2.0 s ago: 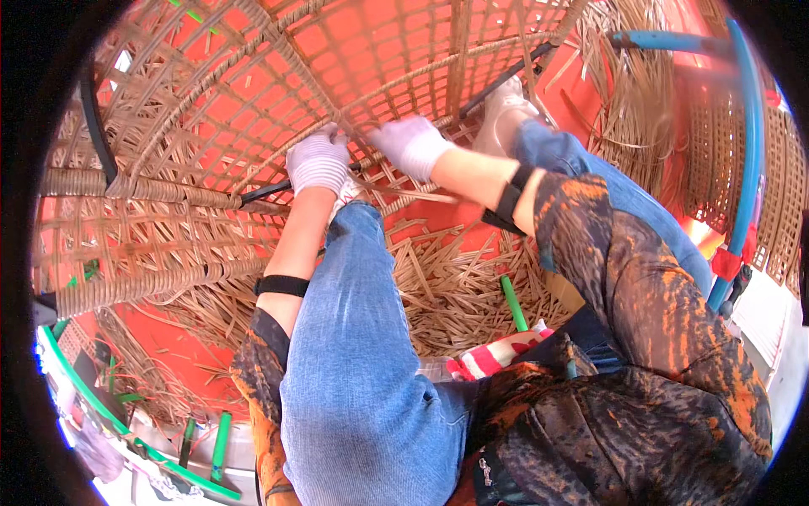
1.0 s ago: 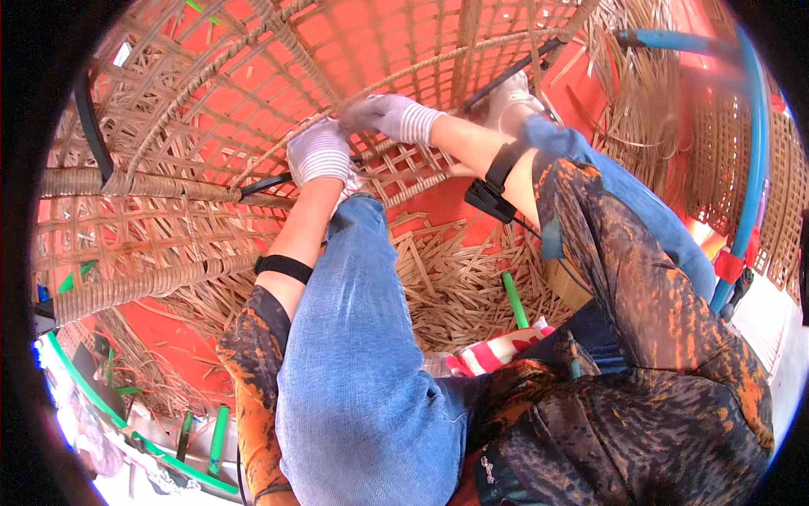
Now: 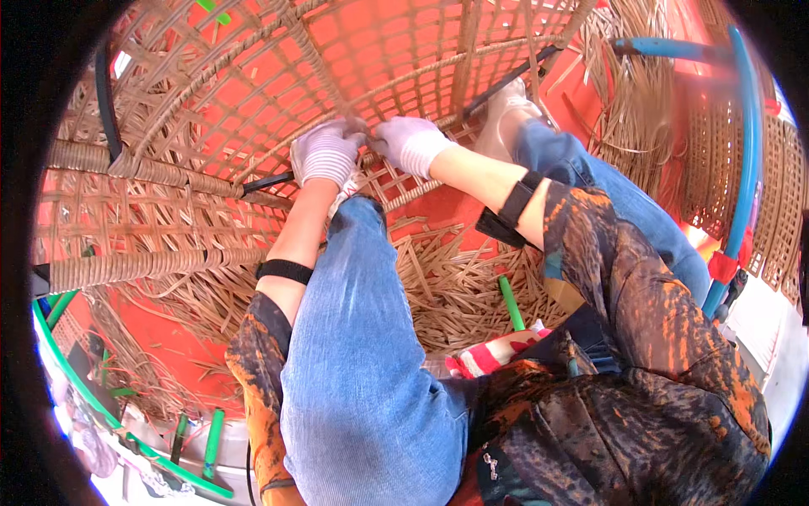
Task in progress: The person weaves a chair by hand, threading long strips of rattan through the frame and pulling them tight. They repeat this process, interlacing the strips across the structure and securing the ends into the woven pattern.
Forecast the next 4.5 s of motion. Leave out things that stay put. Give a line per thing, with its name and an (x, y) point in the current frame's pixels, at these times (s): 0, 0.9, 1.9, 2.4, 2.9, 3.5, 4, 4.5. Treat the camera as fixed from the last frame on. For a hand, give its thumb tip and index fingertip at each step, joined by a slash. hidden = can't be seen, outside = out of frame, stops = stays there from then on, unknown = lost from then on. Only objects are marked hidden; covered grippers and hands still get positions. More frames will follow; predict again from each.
long tan rattan strip: (363, 134) (372, 173) (347, 126) (357, 132) (393, 127) (415, 125) stops
left hand: (368, 135)/(354, 129) (370, 142)/(356, 135) (350, 134)/(345, 128) (299, 186)/(305, 168) (241, 337)/(236, 327) (288, 391)/(286, 380) (285, 447)/(281, 437) unknown
right hand: (377, 145)/(385, 140) (390, 205)/(390, 199) (344, 139)/(344, 124) (359, 132)/(364, 126) (432, 186)/(429, 195) (448, 289)/(442, 278) (445, 279)/(436, 269) (433, 307)/(424, 294)

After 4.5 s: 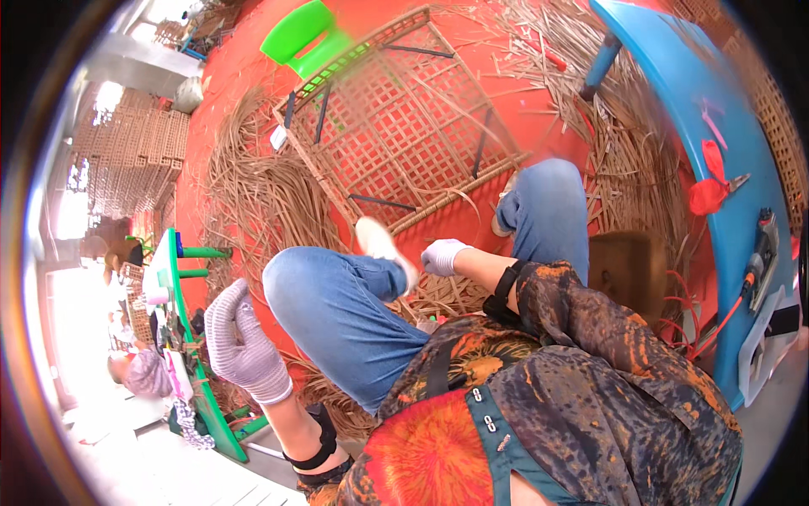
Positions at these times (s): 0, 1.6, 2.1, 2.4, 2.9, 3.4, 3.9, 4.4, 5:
long tan rattan strip: (453, 191) (453, 191) (444, 205) (430, 194) (412, 198) (417, 195) (414, 193) (410, 197) (425, 196)
left hand: (243, 299)/(236, 286) (305, 207)/(316, 203) (416, 189)/(412, 193) (405, 182)/(402, 186) (388, 187)/(393, 193) (404, 190)/(405, 196) (400, 191)/(408, 197) (404, 183)/(404, 184) (406, 173)/(412, 178)
right hand: (430, 272)/(430, 269) (405, 105)/(413, 107) (426, 161)/(429, 163) (418, 160)/(423, 162) (408, 150)/(415, 153) (410, 180)/(413, 182) (414, 184)/(413, 187) (407, 179)/(411, 176) (413, 175)/(411, 173)

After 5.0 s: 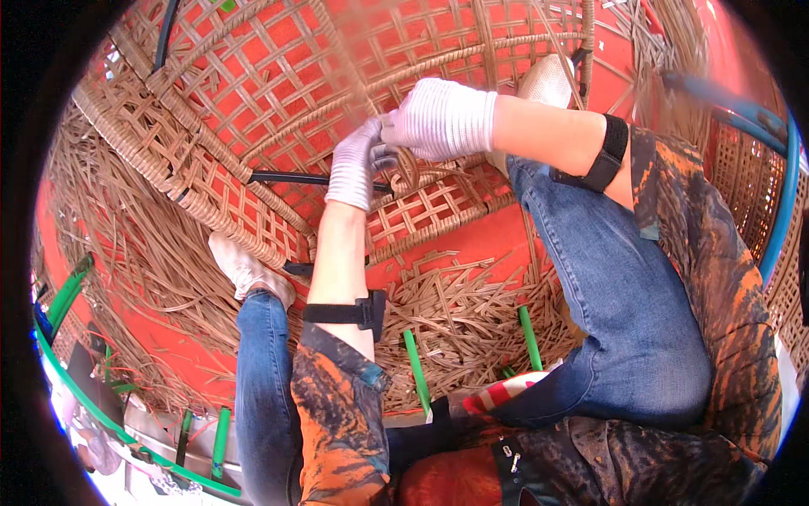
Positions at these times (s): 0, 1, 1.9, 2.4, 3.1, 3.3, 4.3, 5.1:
long tan rattan strip: (407, 164) (382, 168) (393, 308) (415, 226) (472, 195) (462, 197) (431, 231) (418, 168)
left hand: (376, 117)/(387, 127) (373, 129)/(381, 141) (367, 134)/(374, 142) (379, 144)/(372, 158) (381, 147)/(380, 156) (388, 143)/(383, 145) (376, 146)/(381, 158) (378, 147)/(378, 151)
right hand: (408, 140)/(401, 131) (391, 129)/(386, 133) (392, 120)/(388, 125) (415, 180)/(420, 172) (389, 159)/(398, 149) (413, 149)/(420, 139) (386, 137)/(380, 145) (404, 126)/(402, 132)

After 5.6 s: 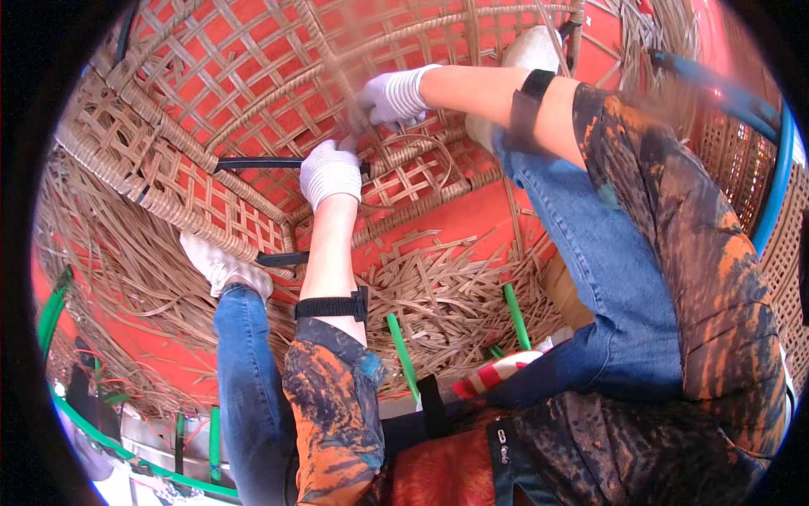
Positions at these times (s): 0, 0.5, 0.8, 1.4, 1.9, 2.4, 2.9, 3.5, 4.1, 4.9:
long tan rattan strip: (379, 137) (370, 206) (403, 152) (381, 132) (422, 197) (375, 153) (396, 156) (373, 138) (412, 211) (418, 212)
left hand: (349, 137)/(338, 150) (341, 156)/(331, 152) (342, 137)/(333, 135) (356, 137)/(360, 133) (359, 143)/(356, 137) (361, 139)/(352, 125) (370, 128)/(370, 122) (354, 129)/(358, 125) (357, 140)/(356, 132) (357, 140)/(361, 130)
right hand: (378, 124)/(371, 125) (374, 132)/(375, 118) (380, 147)/(390, 135) (389, 128)/(398, 130) (380, 131)/(373, 130) (419, 201)/(428, 188) (454, 219)/(463, 202) (384, 144)/(400, 143) (374, 135)/(370, 135) (370, 123)/(377, 124)

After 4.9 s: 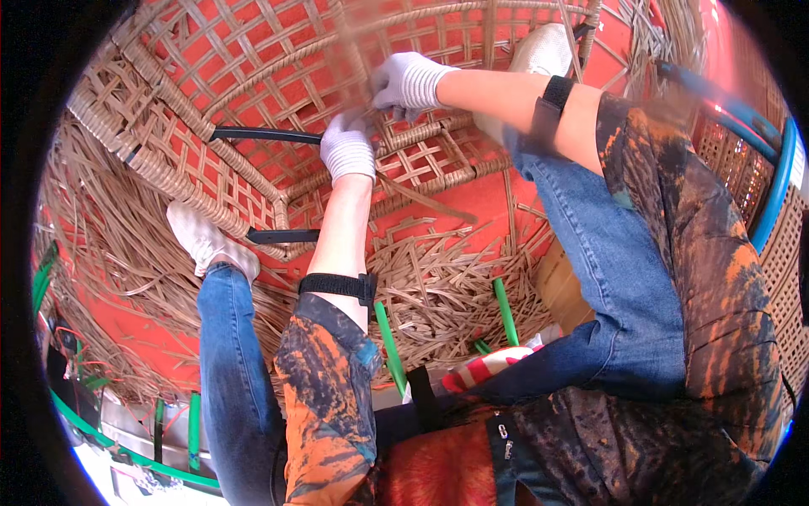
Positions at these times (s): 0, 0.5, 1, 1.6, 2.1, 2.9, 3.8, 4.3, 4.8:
long tan rattan strip: (417, 197) (416, 185) (393, 209) (384, 156) (397, 213) (366, 145) (379, 175) (363, 139) (379, 143)
left hand: (359, 120)/(364, 111) (366, 110)/(364, 116) (355, 124)/(360, 118) (377, 125)/(366, 133) (369, 116)/(364, 120) (350, 118)/(332, 121) (367, 124)/(361, 130) (346, 132)/(341, 133) (388, 130)/(374, 136)
right hand: (376, 103)/(382, 105) (385, 112)/(378, 109) (375, 124)/(376, 109) (419, 255)/(424, 232) (384, 102)/(375, 106) (409, 154)/(412, 143) (388, 119)/(376, 121) (385, 128)/(385, 124) (416, 190)/(413, 183)

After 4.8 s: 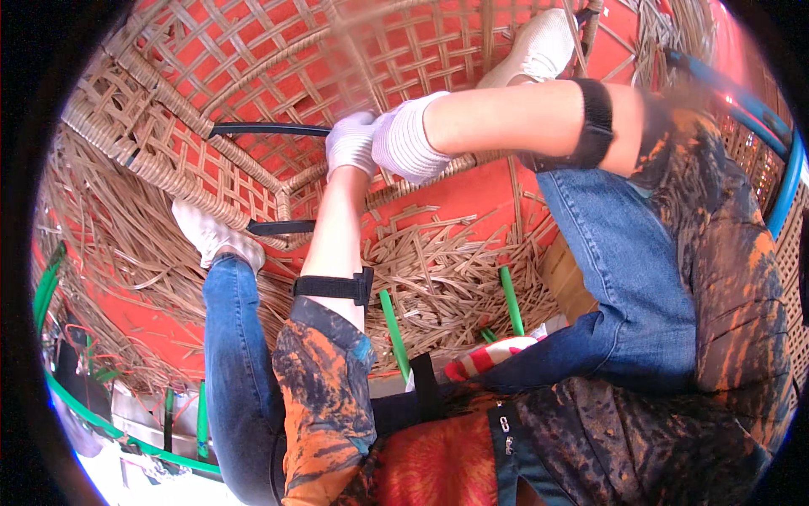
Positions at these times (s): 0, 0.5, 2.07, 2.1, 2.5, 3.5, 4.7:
long tan rattan strip: (375, 133) (385, 121) (402, 181) (404, 181) (386, 147) (370, 133) (368, 137)
left hand: (385, 120)/(372, 126) (363, 123)/(363, 123) (353, 125)/(346, 120) (353, 125)/(347, 120) (386, 121)/(371, 130) (349, 128)/(340, 128) (347, 132)/(345, 125)
right hand: (413, 180)/(410, 172) (402, 117)/(415, 117) (387, 125)/(385, 114) (389, 125)/(387, 115) (422, 199)/(426, 188) (387, 128)/(385, 129) (387, 128)/(385, 117)

